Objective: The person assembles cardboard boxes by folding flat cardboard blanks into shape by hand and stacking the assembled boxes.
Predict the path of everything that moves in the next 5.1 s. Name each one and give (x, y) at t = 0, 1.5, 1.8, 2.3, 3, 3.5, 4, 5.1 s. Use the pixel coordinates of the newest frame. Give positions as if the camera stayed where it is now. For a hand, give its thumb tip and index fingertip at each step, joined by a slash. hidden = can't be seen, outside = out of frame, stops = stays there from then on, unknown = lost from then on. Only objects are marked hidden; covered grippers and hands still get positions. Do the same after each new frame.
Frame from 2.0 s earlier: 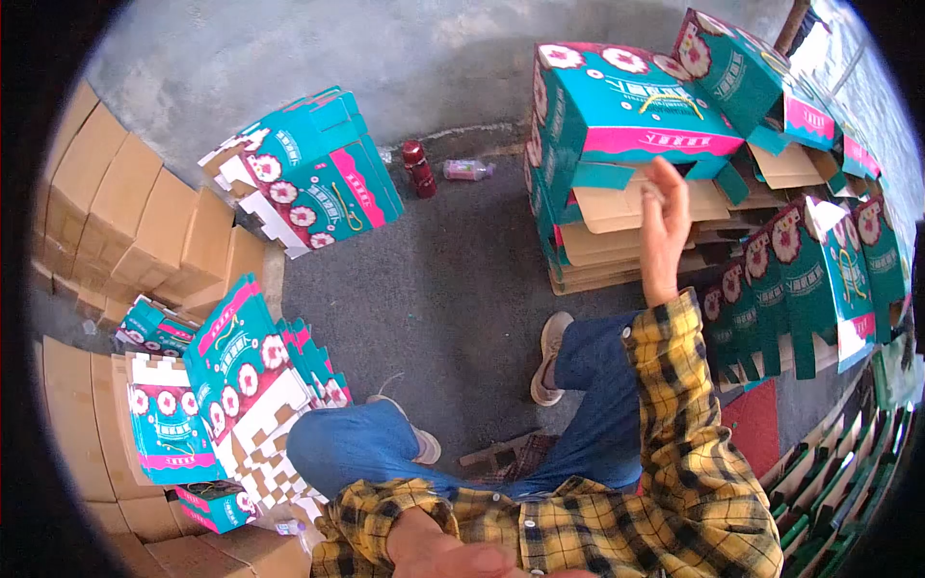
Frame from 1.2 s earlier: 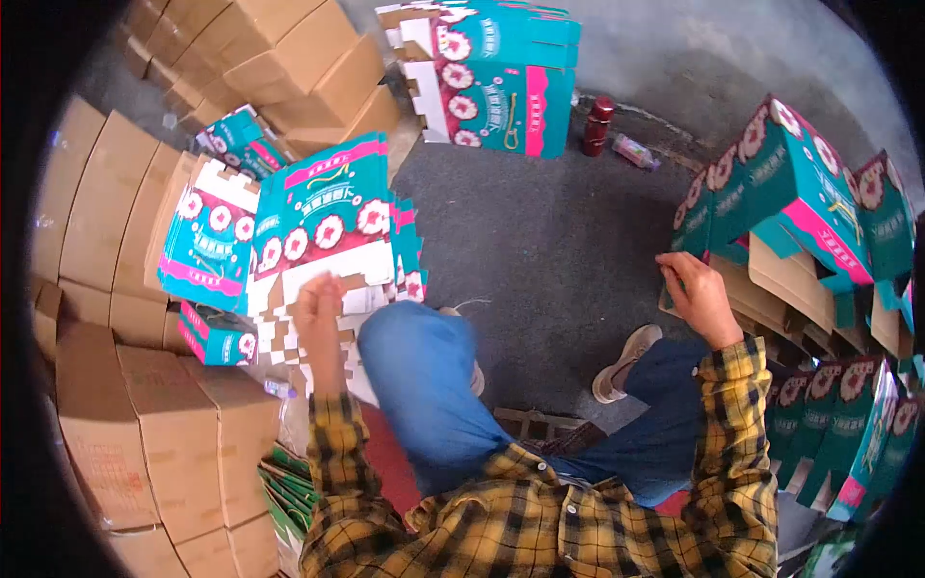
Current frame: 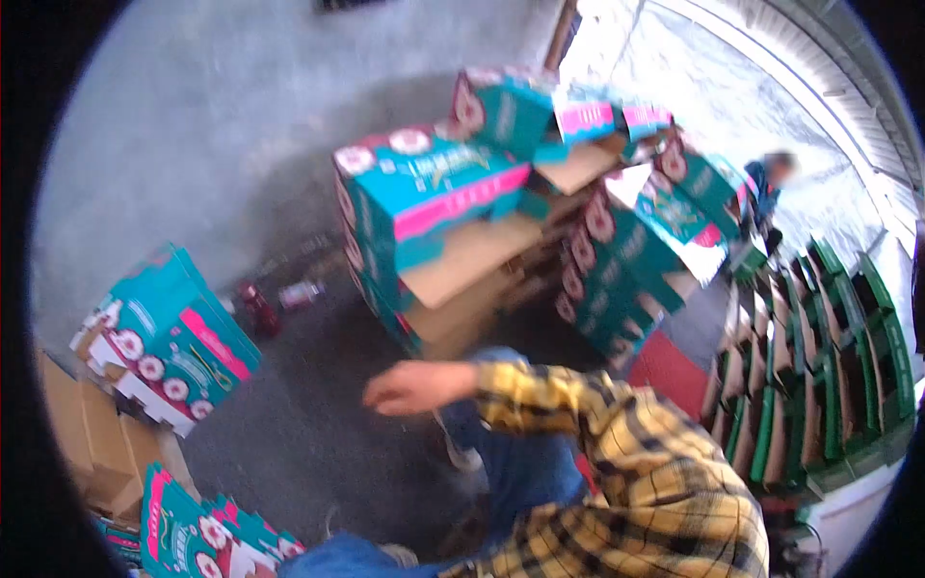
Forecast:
teal and pink gift box with rope handle: (188, 542) (352, 435) (370, 449) (397, 451) (349, 473) (349, 473) (331, 426) (341, 421)
left hand: (230, 543)/(232, 545) (285, 536)/(262, 520) (303, 517)/(280, 491) (352, 516)/(341, 513) (340, 494)/(339, 489) (350, 497)/(333, 484) (337, 516)/(319, 496) (385, 492)/(360, 470)
right hand: (382, 413)/(370, 405) (375, 427)/(369, 415) (404, 399)/(401, 390) (379, 384)/(375, 378) (335, 445)/(326, 427) (360, 445)/(349, 424) (336, 358)/(332, 352) (340, 348)/(338, 334)

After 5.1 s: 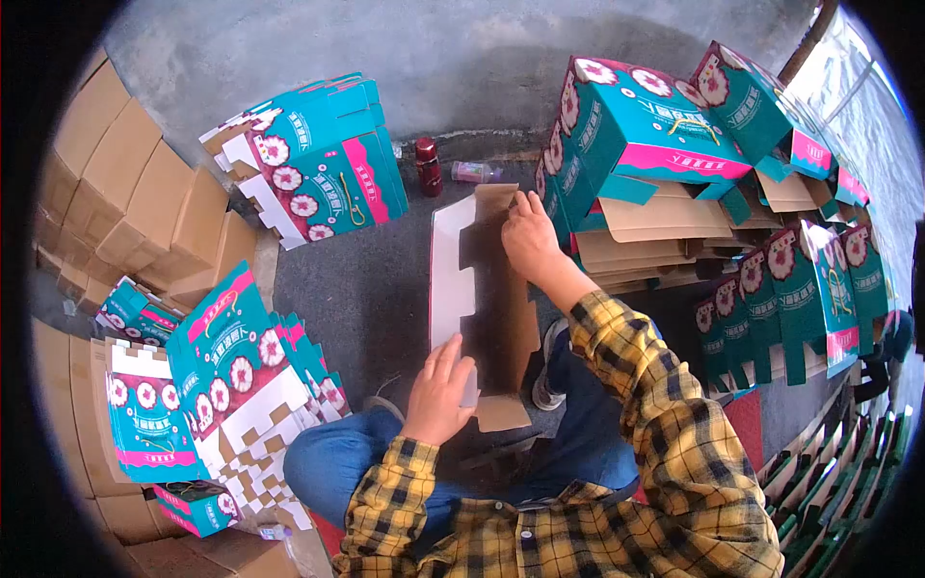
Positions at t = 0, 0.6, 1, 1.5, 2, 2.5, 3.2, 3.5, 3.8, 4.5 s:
teal and pink gift box with rope handle: (481, 303) (482, 305) (482, 315) (490, 315) (473, 322) (417, 333) (426, 339) (421, 340) (426, 340) (393, 293)
left hand: (476, 391)/(469, 359) (491, 405)/(476, 362) (454, 407)/(464, 377) (502, 389)/(500, 371) (483, 410)/(483, 385) (406, 387)/(370, 372) (433, 391)/(409, 369) (406, 397)/(382, 378) (324, 380)/(350, 381) (324, 376)/(334, 355)
right hand: (512, 234)/(515, 221) (509, 221)/(510, 197) (509, 207)/(503, 209) (512, 255)/(517, 220) (522, 255)/(532, 244) (480, 307)/(465, 278) (473, 344)/(454, 322) (473, 325)/(465, 303) (490, 242)/(491, 251) (500, 240)/(491, 247)

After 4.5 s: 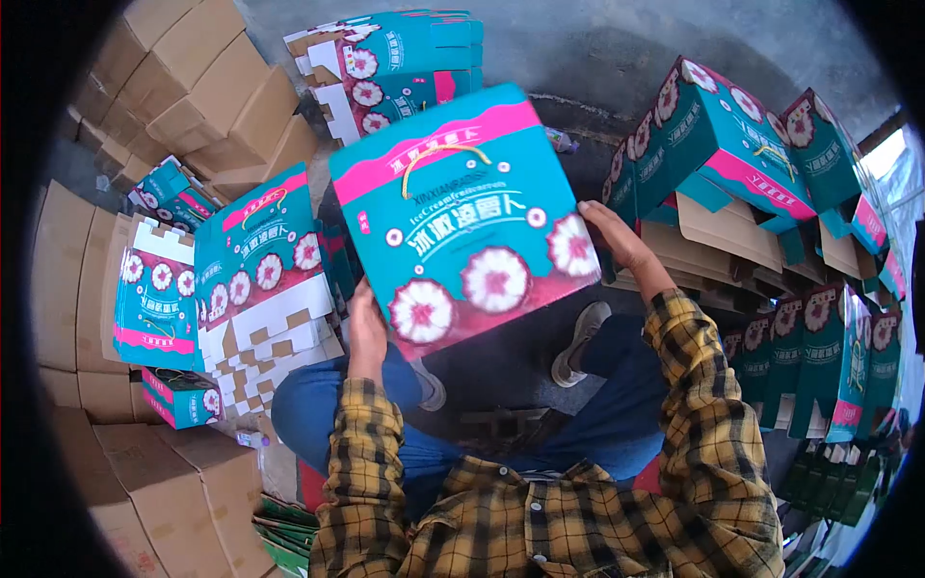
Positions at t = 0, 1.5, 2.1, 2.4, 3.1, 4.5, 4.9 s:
teal and pink gift box with rope handle: (462, 220) (500, 282) (504, 285) (501, 282) (500, 286) (508, 280) (555, 148)
left hand: (365, 284)/(379, 268) (447, 302)/(433, 286) (409, 308)/(405, 297) (438, 311)/(434, 290) (443, 298)/(430, 297) (458, 315)/(446, 309) (462, 256)/(441, 237)
right hand: (582, 199)/(567, 205) (552, 242)/(564, 240) (557, 230)/(558, 209) (555, 227)/(556, 211) (557, 261)/(543, 220) (557, 263)/(578, 241) (661, 199)/(704, 146)

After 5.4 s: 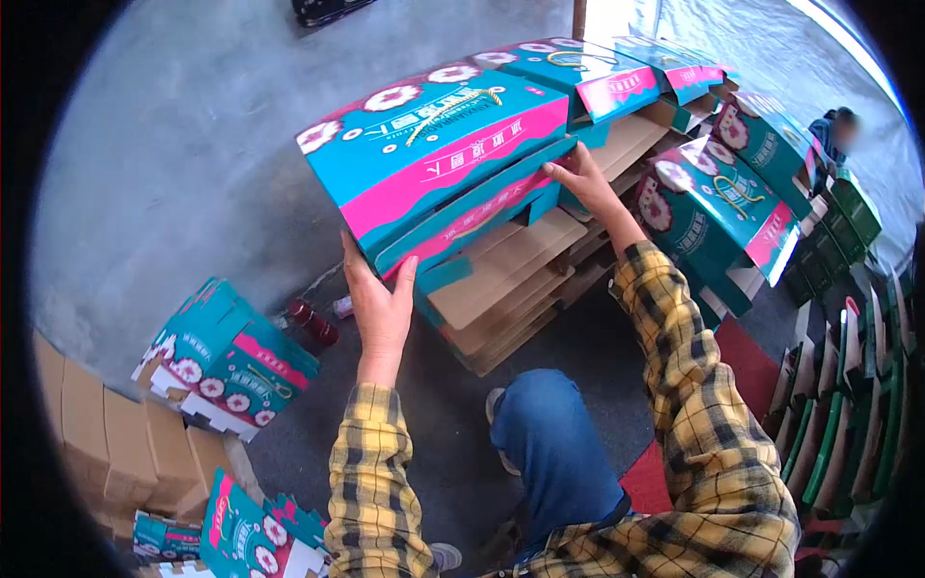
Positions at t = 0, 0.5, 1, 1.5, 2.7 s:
teal and pink gift box with rope handle: (448, 159) (461, 153) (482, 152) stops
left hand: (409, 254)/(350, 226) (430, 252)/(373, 210) (433, 498)/(421, 457) (348, 562)/(329, 554) (343, 550)/(331, 558)
right hand: (543, 160)/(550, 133) (567, 167)/(582, 154) (562, 322)/(555, 305) (477, 427)/(481, 414) (473, 426)/(479, 415)

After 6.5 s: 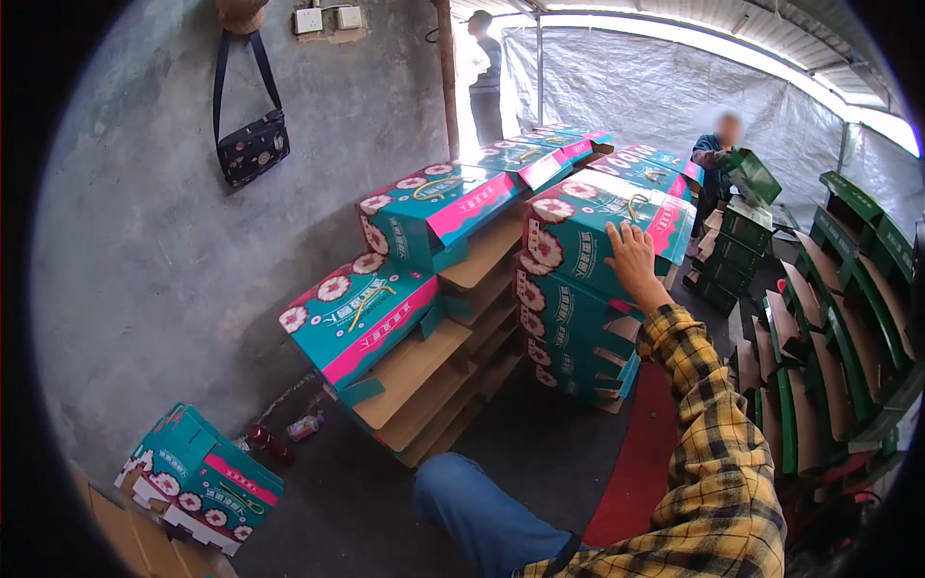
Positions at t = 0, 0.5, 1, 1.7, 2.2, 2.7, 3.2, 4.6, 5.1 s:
stack of teal and pink gift boxes: (578, 340) (578, 340) (578, 340) (561, 330) (574, 329) (575, 329) (572, 328) stops

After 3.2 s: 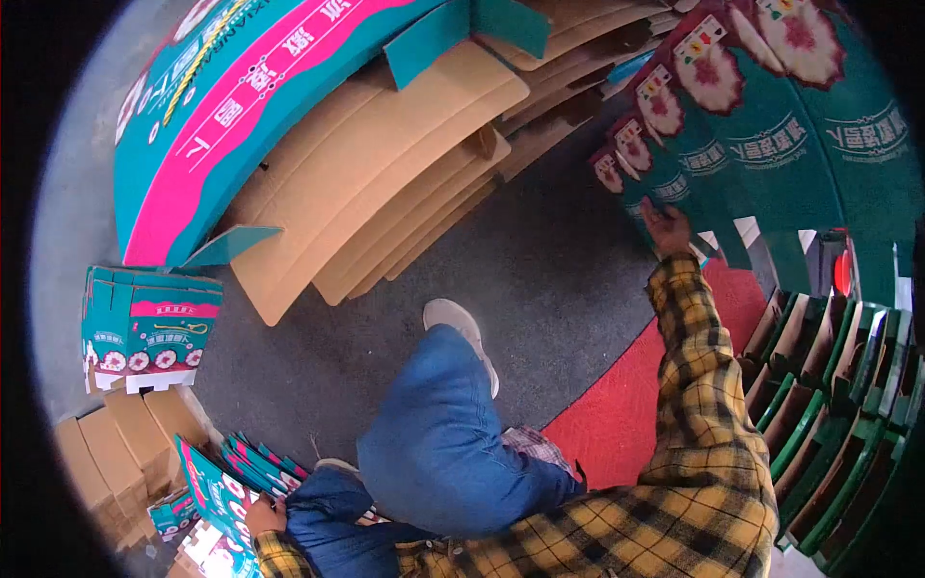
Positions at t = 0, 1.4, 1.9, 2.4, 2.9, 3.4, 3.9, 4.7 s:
flat teal and pink box blank: (220, 499) (220, 499) (220, 499) (220, 499) (233, 532) (215, 565) (205, 515) (252, 504)
left hand: (279, 496)/(268, 497) (298, 525)/(287, 524) (283, 523)/(273, 518) (280, 529)/(284, 523) (271, 509)/(276, 505) (201, 548)/(199, 541) (204, 561)/(210, 552) (271, 523)/(273, 513)
right hand: (668, 201)/(656, 194) (434, 193)/(419, 197) (432, 221)/(414, 229) (354, 375)/(364, 353) (280, 528)/(275, 502) (246, 531)/(215, 524) (198, 508)/(181, 513) (192, 506)/(155, 436)

